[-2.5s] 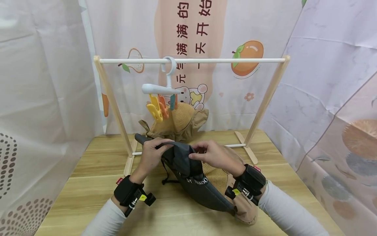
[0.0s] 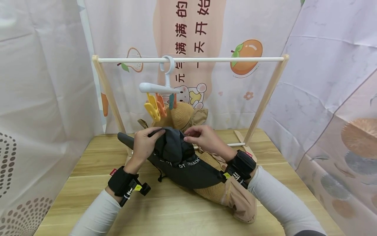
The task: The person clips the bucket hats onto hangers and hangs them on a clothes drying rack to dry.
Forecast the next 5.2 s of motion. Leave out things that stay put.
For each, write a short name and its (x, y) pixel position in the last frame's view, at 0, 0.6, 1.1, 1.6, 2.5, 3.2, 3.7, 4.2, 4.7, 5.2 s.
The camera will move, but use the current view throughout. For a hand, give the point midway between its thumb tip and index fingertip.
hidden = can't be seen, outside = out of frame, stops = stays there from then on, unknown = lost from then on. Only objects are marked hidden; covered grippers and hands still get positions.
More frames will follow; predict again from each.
dark gray bucket hat with white lettering: (175, 157) (172, 151) (172, 149) (173, 145) (170, 146) (170, 146) (168, 138) (168, 136) (168, 135) (169, 133)
pale blue hanger with colorful clips: (165, 90) (165, 90) (165, 90) (165, 90) (160, 89) (160, 89) (159, 87) (159, 88) (158, 88) (161, 89)
left hand: (167, 130) (167, 125) (163, 127) (163, 122) (167, 120) (168, 118) (168, 110) (167, 110) stops
right hand: (187, 138) (183, 129) (180, 118) (177, 107) (170, 101) (171, 99) (169, 99) (170, 101) (169, 100) (173, 100)

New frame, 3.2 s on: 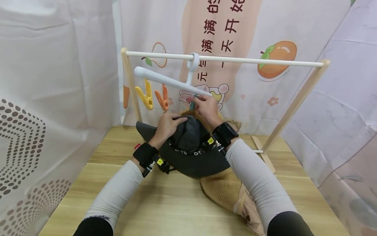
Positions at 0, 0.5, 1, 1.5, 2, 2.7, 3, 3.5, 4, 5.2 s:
dark gray bucket hat with white lettering: (188, 146) (186, 138) (186, 136) (187, 135) (188, 133) (189, 132) (190, 133) (192, 130) (193, 131) (190, 130)
left hand: (189, 118) (190, 110) (189, 109) (188, 109) (187, 108) (182, 115) (184, 114) (187, 121) (190, 125) (203, 143)
right hand: (194, 98) (193, 99) (193, 101) (192, 100) (197, 99) (198, 107) (204, 113) (211, 121) (212, 131) (218, 156)

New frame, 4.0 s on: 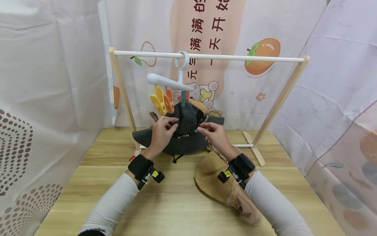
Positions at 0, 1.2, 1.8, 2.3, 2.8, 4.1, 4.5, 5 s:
tan woven bucket hat with fabric brim: (223, 184) (223, 184) (223, 184) (223, 184) (231, 174) (234, 171) stops
left hand: (181, 122) (195, 139) (198, 151) (202, 163) (204, 177) unknown
right hand: (202, 127) (209, 151) (213, 162) (214, 174) (212, 186) (215, 192) stops

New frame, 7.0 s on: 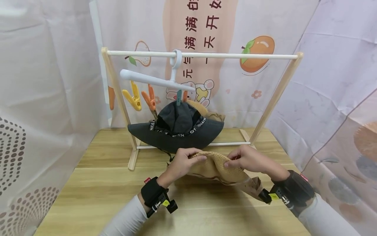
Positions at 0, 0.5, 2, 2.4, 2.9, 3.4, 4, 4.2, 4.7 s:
tan woven bucket hat with fabric brim: (217, 170) (210, 164) (184, 153) (178, 148) (171, 143) (163, 141) (161, 139) (161, 139) (164, 136)
left hand: (210, 158) (202, 149) (179, 130) (173, 126) (164, 120) (155, 118) (153, 117) (153, 114) (154, 113)
right hand: (232, 169) (225, 161) (195, 140) (188, 127) (173, 114) (154, 98) (150, 94) (151, 95) (156, 101)

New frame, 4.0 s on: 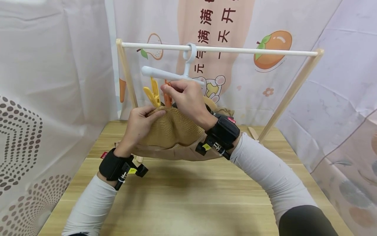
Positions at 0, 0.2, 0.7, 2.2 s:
right hand: (165, 90) (166, 91) (171, 97) (188, 125)

